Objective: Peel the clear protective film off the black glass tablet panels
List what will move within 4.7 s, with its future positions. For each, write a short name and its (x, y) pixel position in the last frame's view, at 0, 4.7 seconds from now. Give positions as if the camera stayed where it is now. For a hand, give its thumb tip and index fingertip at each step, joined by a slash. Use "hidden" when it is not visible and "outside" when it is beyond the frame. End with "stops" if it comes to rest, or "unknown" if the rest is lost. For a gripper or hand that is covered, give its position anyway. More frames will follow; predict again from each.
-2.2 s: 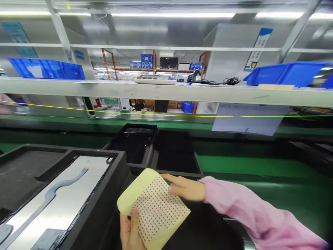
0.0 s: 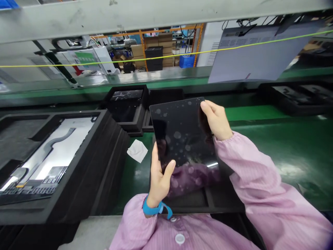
black glass tablet panel: (185, 147) (188, 172)
left hand: (170, 158)/(153, 139) (147, 153)/(148, 143)
right hand: (203, 100)/(192, 106) (192, 116)/(203, 125)

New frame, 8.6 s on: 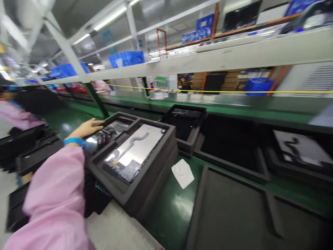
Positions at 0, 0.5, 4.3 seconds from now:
black glass tablet panel: (120, 125) (136, 128) (136, 128)
black foam two-slot tray: (263, 215) (263, 215) (304, 143)
black foam two-slot tray: (310, 154) outside hidden

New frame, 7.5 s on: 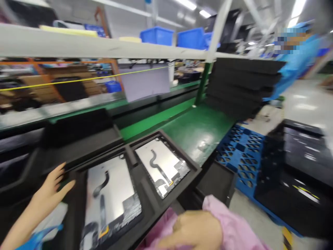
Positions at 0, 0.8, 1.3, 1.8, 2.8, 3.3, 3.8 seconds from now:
black glass tablet panel: (110, 198) (111, 197) (124, 185) (114, 193) (22, 221) (45, 202) (66, 207)
left hand: (76, 172)/(67, 164) (37, 249)/(47, 231) (86, 207)/(93, 178) (78, 208)/(66, 191) (49, 244)/(28, 198) outside/(19, 213) (45, 241)/(22, 224)
right hand: outside/(156, 237) (101, 160)/(112, 160) unknown

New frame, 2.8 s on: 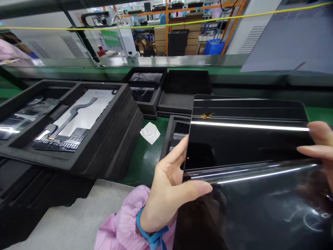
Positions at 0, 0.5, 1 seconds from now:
black glass tablet panel: (247, 167) (256, 161) (216, 159)
left hand: (214, 183)/(197, 131) (203, 182)/(186, 136) (178, 159)/(167, 136)

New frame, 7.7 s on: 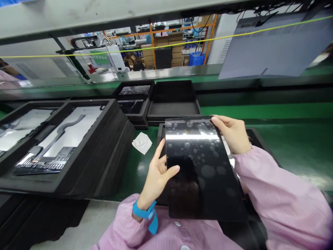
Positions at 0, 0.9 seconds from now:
black glass tablet panel: (200, 169) (224, 167)
left hand: (180, 166)/(163, 139) (188, 178)/(165, 132)

